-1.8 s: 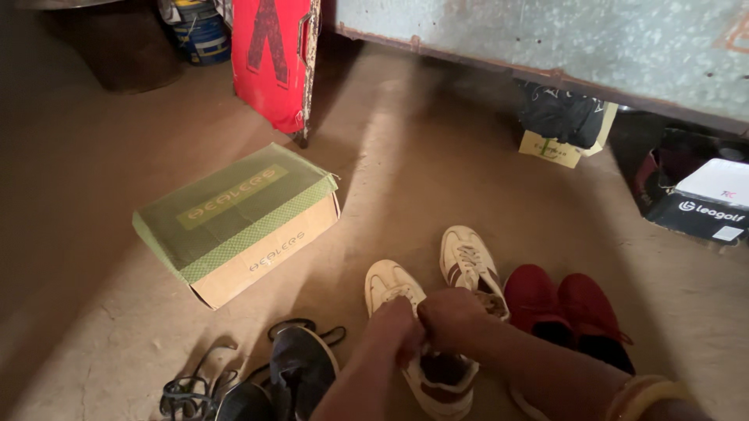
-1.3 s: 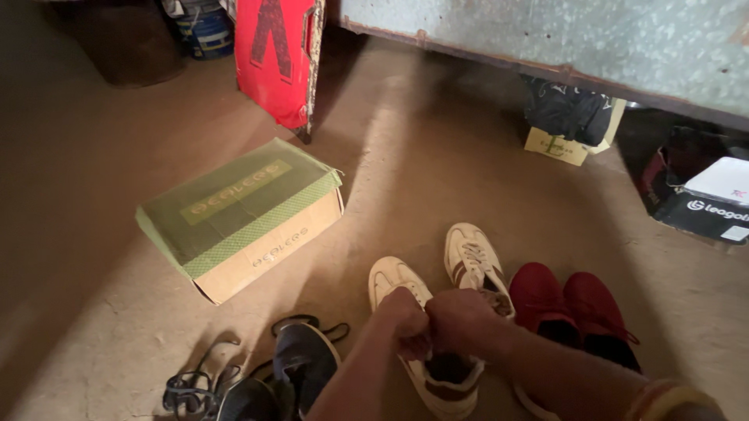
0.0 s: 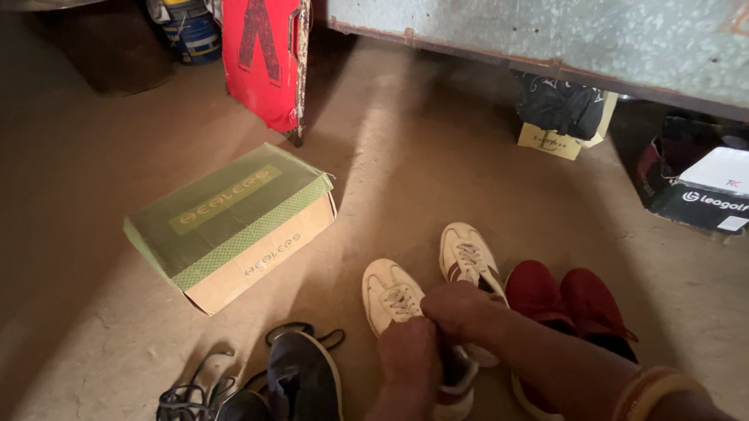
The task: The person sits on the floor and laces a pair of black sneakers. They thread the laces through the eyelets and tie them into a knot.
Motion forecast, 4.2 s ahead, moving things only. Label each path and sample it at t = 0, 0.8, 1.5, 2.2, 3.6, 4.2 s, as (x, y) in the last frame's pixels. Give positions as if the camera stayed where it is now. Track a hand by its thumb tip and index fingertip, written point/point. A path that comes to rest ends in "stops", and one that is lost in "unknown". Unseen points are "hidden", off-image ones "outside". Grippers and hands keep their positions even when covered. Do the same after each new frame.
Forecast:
white sneaker with brown stripes: (413, 333) (390, 326) (392, 302) (395, 309) (397, 310) (402, 316)
left hand: (425, 335)/(424, 340) (378, 330)/(378, 329) (379, 306)/(379, 309) (390, 353)/(383, 332) (396, 360)/(393, 337) (400, 371)/(397, 349)
right hand: (447, 332)/(444, 322) (406, 352)/(412, 347) (416, 320)/(420, 318) (420, 319)/(420, 322) (425, 343)/(425, 334) (433, 346)/(435, 338)

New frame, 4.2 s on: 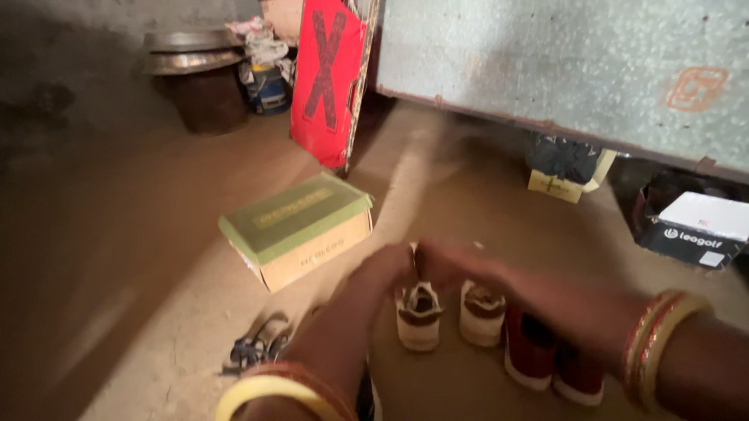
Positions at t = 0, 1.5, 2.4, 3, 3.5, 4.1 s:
black sneaker: (333, 349) (333, 349) (333, 349) (345, 371) (350, 359) (362, 343)
left hand: (406, 286)/(406, 279) (400, 285)/(400, 281) (327, 407)/(328, 385) (322, 419)/(319, 406) (317, 400)/(314, 370) (331, 387)/(326, 352)
right hand: (430, 279)/(432, 278) (422, 288)/(443, 300) (339, 386)/(344, 378) (331, 417)/(331, 416) (335, 413)/(338, 404) (343, 395)/(350, 393)

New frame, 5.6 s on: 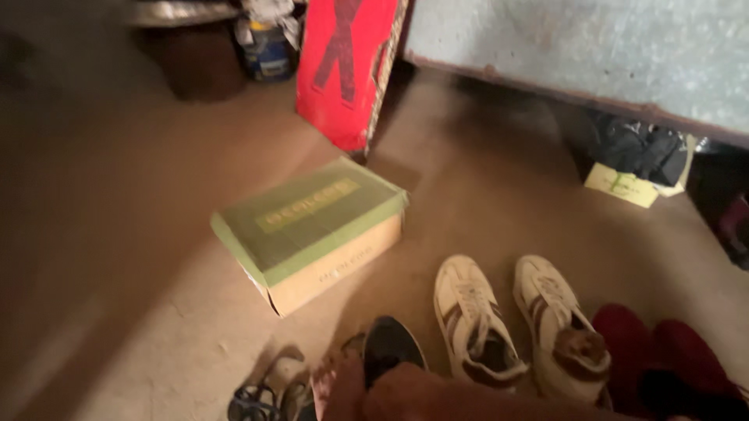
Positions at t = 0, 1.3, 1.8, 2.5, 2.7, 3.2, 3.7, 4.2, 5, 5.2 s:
black sneaker: (396, 368) outside outside stops
black shoelace: (355, 344) (377, 353) (424, 363) (423, 378) (427, 377) (405, 388) (360, 390) (379, 382) (403, 322) (402, 335)
left hand: (374, 382)/(368, 356) (371, 346)/(374, 352) (420, 370)/(420, 365) outside/(334, 406) (367, 396)/(365, 365) outside/(404, 410) (266, 418)/(271, 410) (371, 403)/(356, 351) (305, 416)/(310, 408) (297, 413)/(303, 405)
right hand: outside outside (450, 392)/(422, 387) (482, 330)/(483, 341) (465, 346)/(460, 355) (457, 388)/(453, 392) (441, 395)/(439, 396) (409, 380)/(413, 389) (505, 223)/(497, 231) (501, 232)/(488, 236)

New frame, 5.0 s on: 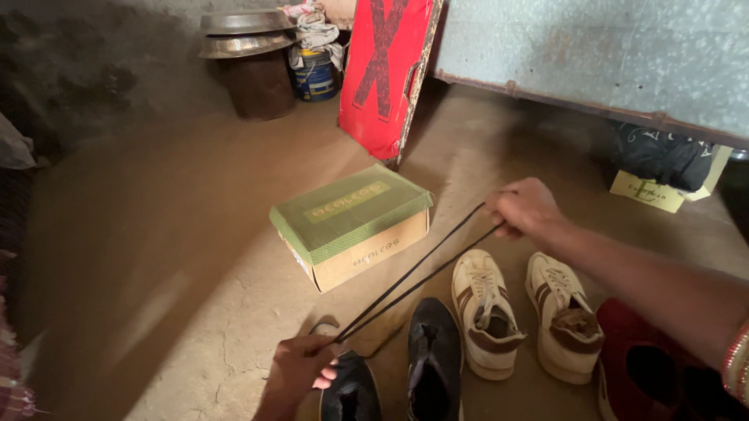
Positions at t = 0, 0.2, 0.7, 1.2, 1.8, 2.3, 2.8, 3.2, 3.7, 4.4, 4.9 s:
black shoelace: (410, 281) (408, 289) (397, 322) (401, 312) (432, 315) (449, 314) (428, 324) (427, 332) (417, 339) (422, 336) (424, 336)
left hand: (334, 350)/(338, 347) (328, 345)/(332, 342) (374, 308)/(381, 302) (376, 333)/(379, 339) (368, 376)/(372, 379) (355, 377)/(359, 372) (397, 372)/(406, 356) (395, 354)/(399, 335) (411, 345)/(416, 348) (402, 353)/(410, 357) (402, 356)/(413, 361)
right hand: (490, 205)/(485, 212) (486, 212)/(478, 215) (417, 276)/(392, 265) (426, 293)/(427, 298) (453, 271)/(458, 277) (476, 268)/(476, 274) (430, 281)/(431, 286) (420, 305)/(423, 310) (410, 317)/(416, 325) (420, 303)/(423, 312) (423, 294)/(425, 302)

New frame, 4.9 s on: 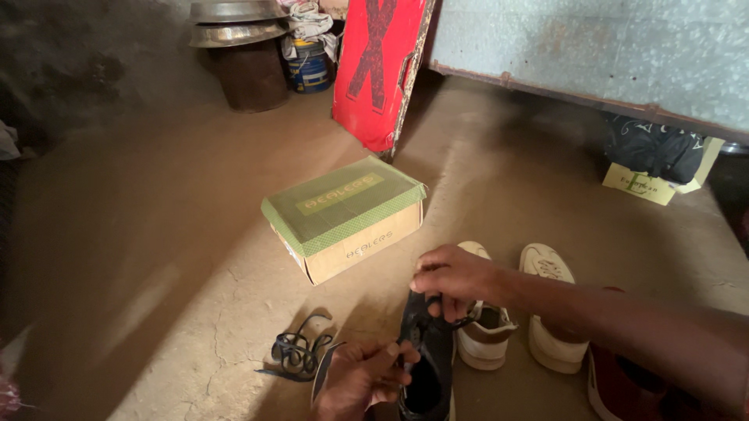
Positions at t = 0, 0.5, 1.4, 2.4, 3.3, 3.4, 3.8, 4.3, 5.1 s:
black shoelace: (418, 325) (419, 325) (413, 327) (420, 350) (407, 302) (404, 310) (435, 302) (417, 284) (434, 294)
left hand: (395, 346)/(406, 350) (406, 355)/(415, 358) (409, 343)/(409, 334) (388, 363)/(395, 355) (315, 322)/(319, 324) (336, 319)/(339, 313) (427, 308)/(433, 293) (376, 300)/(379, 296) (364, 337)/(367, 342)
right hand: (417, 283)/(419, 292) (418, 287)/(420, 296) (431, 312)/(410, 306) (449, 354)/(449, 357) (476, 284)/(480, 290) (467, 288)/(473, 294) (438, 301)/(442, 308) (461, 277)/(460, 282) (503, 252)/(506, 259)

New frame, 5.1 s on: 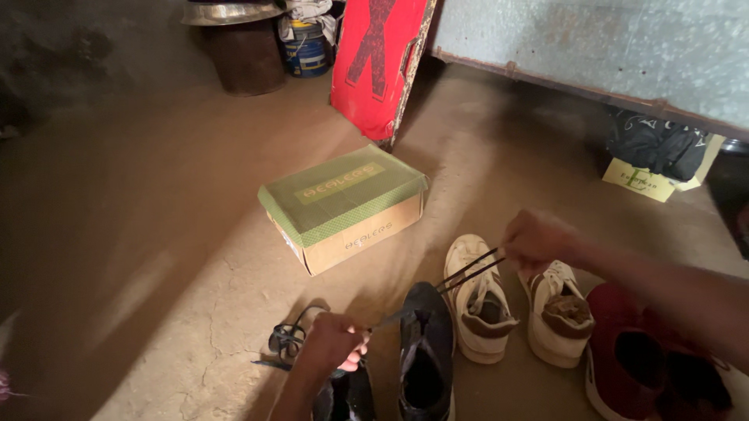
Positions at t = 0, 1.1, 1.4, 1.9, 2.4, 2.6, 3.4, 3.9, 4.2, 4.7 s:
black shoelace: (435, 291) (446, 264) (450, 304) (433, 294) (430, 302) (441, 306) (429, 310) (438, 310) (439, 316) (449, 317)
left hand: (362, 334)/(365, 338) (307, 334)/(317, 329) (336, 322)/(344, 319) (422, 307)/(425, 298) (406, 315)/(410, 304) (387, 324)/(390, 320) (416, 320)/(420, 320) (431, 330)/(435, 337) (445, 338)/(450, 347) (443, 335)/(449, 342)
right hand: (507, 249)/(510, 256) (578, 202)/(589, 223) (546, 220)/(557, 235) (441, 256)/(429, 254) (437, 304)/(440, 315) (452, 297)/(457, 305) (443, 326)/(445, 330) (446, 313)/(449, 320) (445, 326)/(441, 327) (454, 315)/(456, 322)

